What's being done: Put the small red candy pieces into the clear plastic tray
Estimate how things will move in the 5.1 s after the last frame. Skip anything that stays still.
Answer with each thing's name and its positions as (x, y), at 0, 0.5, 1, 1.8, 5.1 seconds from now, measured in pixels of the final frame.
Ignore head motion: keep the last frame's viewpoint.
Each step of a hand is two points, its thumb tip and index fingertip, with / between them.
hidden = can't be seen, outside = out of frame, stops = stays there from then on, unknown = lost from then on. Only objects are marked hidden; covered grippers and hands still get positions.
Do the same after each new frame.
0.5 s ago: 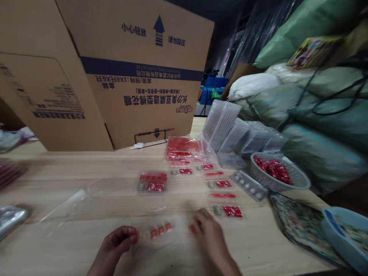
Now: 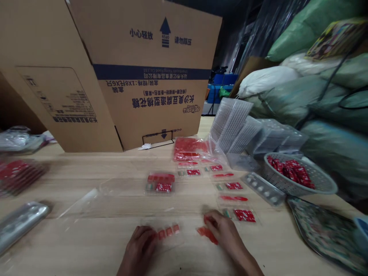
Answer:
clear tray with red sachet and fork: (239, 209) (239, 209) (239, 209) (239, 209) (153, 222)
clear plastic candy tray: (164, 232) (161, 234) (153, 231) (150, 232) hidden
small red candy piece: (207, 219) (157, 225) hidden hidden hidden
left hand: (156, 238)/(157, 236) (154, 242)/(156, 237) (143, 237)/(148, 235) (148, 242)/(152, 244) (131, 248)/(132, 236)
right hand: (208, 221)/(204, 223) (176, 239)/(170, 239) (155, 240)/(152, 241) (161, 226)/(156, 231) (168, 234)/(159, 224)

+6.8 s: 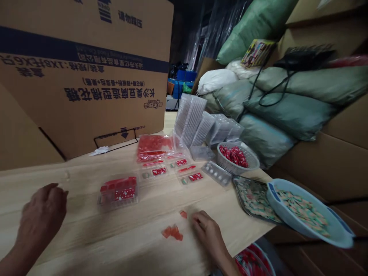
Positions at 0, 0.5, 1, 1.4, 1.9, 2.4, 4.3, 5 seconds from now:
small red candy piece: (183, 214) (169, 234) (159, 273) (153, 275) outside (148, 239) (151, 236) (151, 236)
small red candy piece: (166, 232) (166, 232) (166, 232) (166, 232) (166, 232) hidden outside (142, 274)
left hand: (66, 194)/(66, 196) (164, 258)/(167, 247) outside/(159, 274) outside outside (137, 258)/(139, 260) outside outside
right hand: (194, 221)/(189, 224) (174, 240)/(172, 241) (164, 275)/outside (153, 275)/outside outside (147, 242)/(145, 245) outside (141, 274)/(150, 265)

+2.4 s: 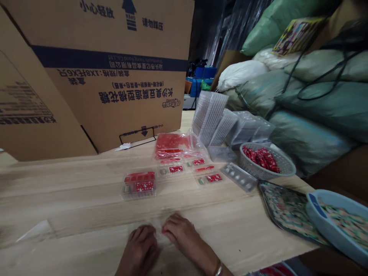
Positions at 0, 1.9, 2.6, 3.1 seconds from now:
small red candy piece: hidden (156, 271) (160, 258) (161, 261)
left hand: (154, 244)/(156, 247) (157, 273)/outside (164, 265)/(161, 263) unknown
right hand: (164, 232)/(162, 234) (158, 267)/(161, 269) (159, 259)/(167, 253) (161, 263)/(164, 258)

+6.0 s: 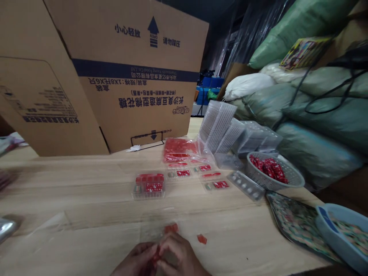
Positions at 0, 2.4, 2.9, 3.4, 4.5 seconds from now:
clear plastic candy tray: (160, 230) (160, 230) (160, 230) (160, 230) (169, 230)
small red candy piece: (157, 255) (164, 232) (164, 232) (164, 232) hidden
right hand: (158, 260)/(159, 259) (156, 270)/(166, 260) unknown

